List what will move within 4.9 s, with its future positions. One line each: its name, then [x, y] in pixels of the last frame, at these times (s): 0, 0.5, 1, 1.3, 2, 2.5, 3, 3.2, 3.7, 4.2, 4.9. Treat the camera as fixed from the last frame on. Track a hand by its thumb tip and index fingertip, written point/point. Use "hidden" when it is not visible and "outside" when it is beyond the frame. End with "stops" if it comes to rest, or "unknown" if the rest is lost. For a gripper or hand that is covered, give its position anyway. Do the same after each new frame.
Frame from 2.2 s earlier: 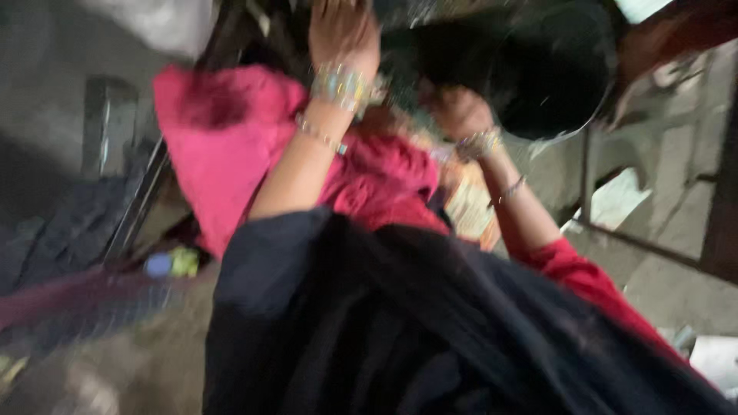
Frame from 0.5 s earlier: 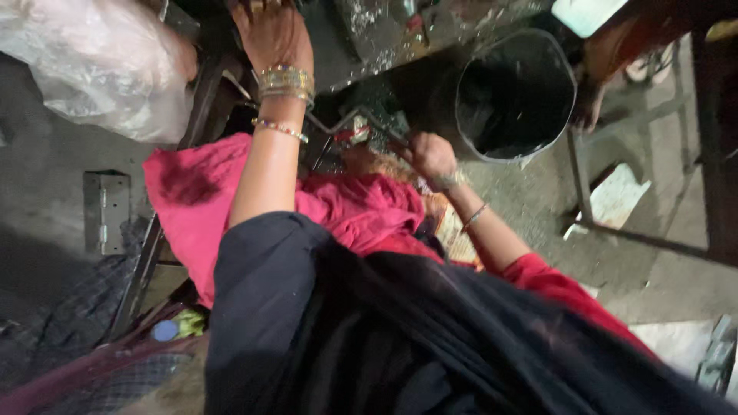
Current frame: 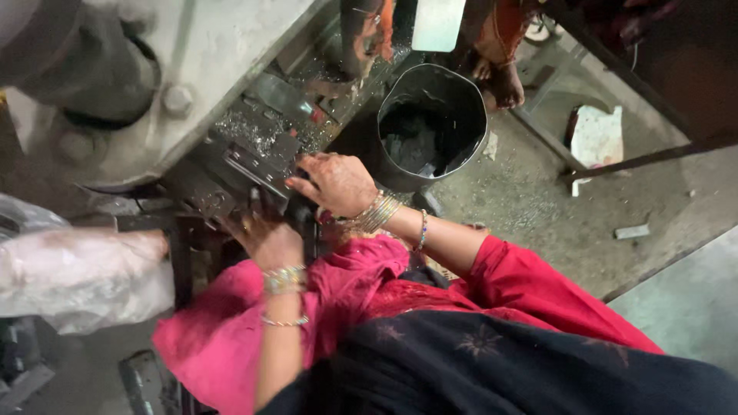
bent metal press lever: [310, 191] [302, 188] [293, 183] [326, 196] [310, 198] [311, 193] [313, 194] [317, 187] [318, 186] [317, 190] [294, 177]
steel hinge: [254, 175] [265, 170] [238, 168] [238, 170] [233, 167] [230, 166] [231, 167] [237, 169] [218, 152] hidden hidden
left hand: [285, 207]/[257, 188] [241, 166]/[233, 169] [281, 191]/[265, 180] [270, 191]/[257, 184] [255, 179]/[246, 176] [260, 182]/[249, 175] [260, 183]/[248, 175] [262, 182]/[255, 182] [248, 166]/[238, 161] [217, 147]/[205, 141] [229, 178]/[213, 169]
right hand: [291, 185]/[307, 170] [293, 182]/[319, 175] [305, 175]/[335, 171] [358, 207]/[376, 204] [330, 185]/[360, 183] [342, 193]/[364, 190] [343, 197]/[357, 191] [348, 186]/[358, 178] [351, 185]/[359, 174] [353, 189]/[370, 185] [304, 136]/[315, 137]

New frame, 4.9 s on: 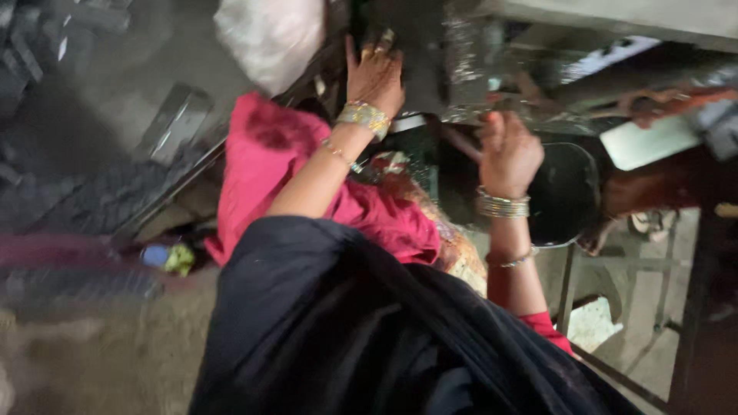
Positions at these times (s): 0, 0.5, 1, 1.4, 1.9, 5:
bent metal press lever: [445, 129] [435, 122] [440, 127] [436, 126] [440, 133] [425, 149]
steel hinge: [175, 123] [174, 121] [167, 128] [367, 72] [405, 67] hidden
left hand: [396, 71]/[394, 53] [175, 134]/[138, 98] [156, 142]/[135, 131] [355, 104]/[357, 94] [418, 116]/[411, 111] [414, 53]/[409, 50]
right hand: [496, 114]/[493, 122] [508, 114]/[505, 128] [502, 115]/[505, 134] [477, 117]/[491, 130] [462, 137]/[481, 155] [444, 176]/[456, 194]

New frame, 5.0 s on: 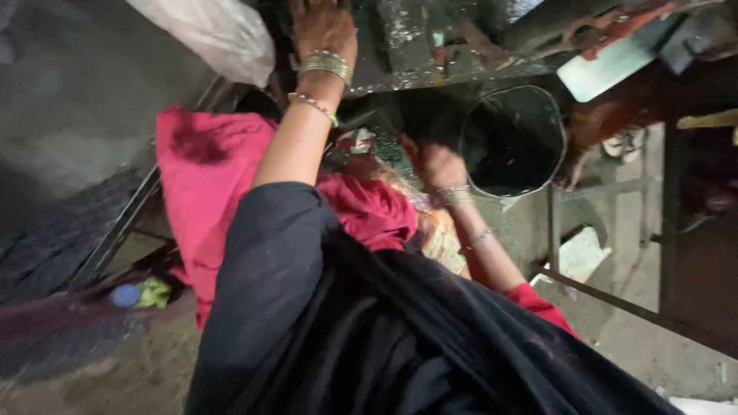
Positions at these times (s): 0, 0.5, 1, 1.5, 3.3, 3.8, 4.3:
bent metal press lever: [381, 119] [387, 99] [386, 106] [380, 120] [382, 113] [379, 104] [385, 110]
steel hinge: hidden [368, 42] [344, 65] [342, 44] hidden hidden hidden
left hand: [346, 17]/[341, 14] [370, 67]/[371, 46] [355, 98]/[346, 83] [357, 79]/[347, 51] [346, 27]/[337, 23] [342, 34]/[337, 25] [354, 36]/[349, 30]
right hand: [406, 143]/[422, 158] [398, 105]/[423, 111] [393, 131]/[418, 121] [405, 158]/[408, 152] [409, 129]/[428, 144] [411, 129]/[425, 139] [416, 127]/[426, 135]

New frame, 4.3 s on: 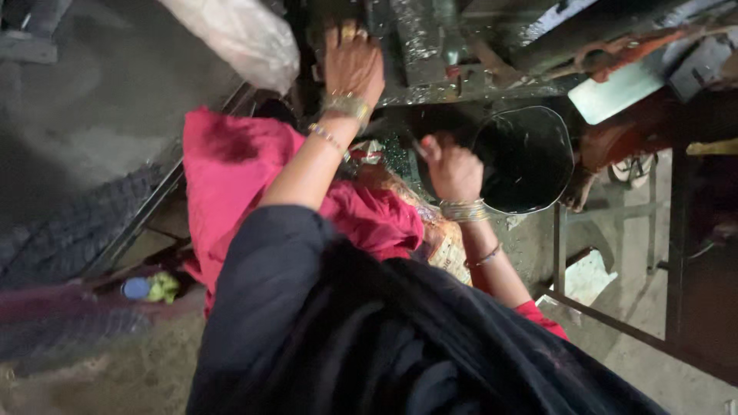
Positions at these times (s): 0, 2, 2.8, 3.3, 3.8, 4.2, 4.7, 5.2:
bent metal press lever: [398, 124] [396, 100] [392, 109] [398, 114] [396, 135] stops
steel hinge: hidden [88, 146] [316, 83] [359, 67] [358, 67] [358, 64] [358, 52] hidden
left hand: [372, 54]/[367, 48] [61, 124]/[35, 120] [285, 90]/[288, 43] [372, 100]/[367, 88] [369, 91]/[363, 75] [370, 84]/[362, 70] [370, 79]/[364, 68] [367, 64]/[360, 63]
right hand: [427, 142]/[437, 150] [454, 98]/[458, 98] [429, 103]/[448, 108] [408, 125]/[432, 125] [414, 159]/[436, 164] [421, 154]/[436, 158] [420, 152]/[436, 169] [420, 149]/[431, 164]

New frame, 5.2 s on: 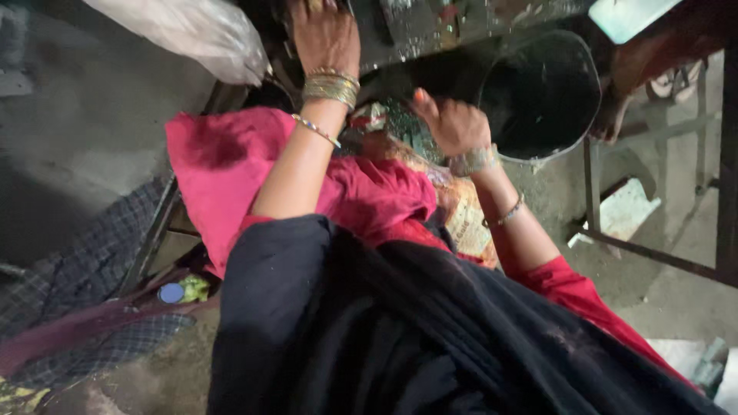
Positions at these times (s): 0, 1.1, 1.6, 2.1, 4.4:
bent metal press lever: [390, 92] [387, 94] [414, 86] [402, 78] [388, 96]
steel hinge: hidden hidden [364, 35] [344, 7] hidden
right hand: [421, 105]/[436, 118] [416, 126]/[436, 129] [444, 42]/[440, 51] [444, 39]/[438, 56] [416, 120]/[431, 131]

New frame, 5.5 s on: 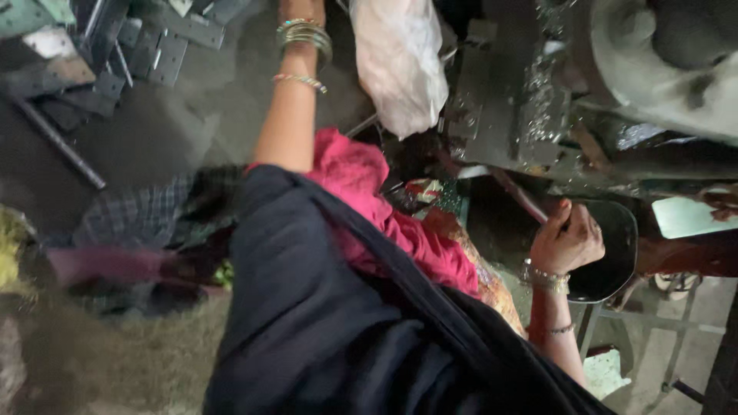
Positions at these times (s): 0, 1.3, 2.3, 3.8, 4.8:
bent metal press lever: [502, 176] [501, 177] [499, 177] [474, 193] [476, 189]
steel hinge: hidden [240, 78] [246, 97] [470, 130] [471, 118]
left hand: outside [302, 46]/[295, 37] [232, 105]/[226, 94] [471, 163]/[465, 147] [474, 136]/[474, 114]
right hand: [568, 198]/[563, 221] [570, 201]/[566, 228] [556, 200]/[554, 216] [482, 225]/[497, 231] [484, 224]/[499, 232]

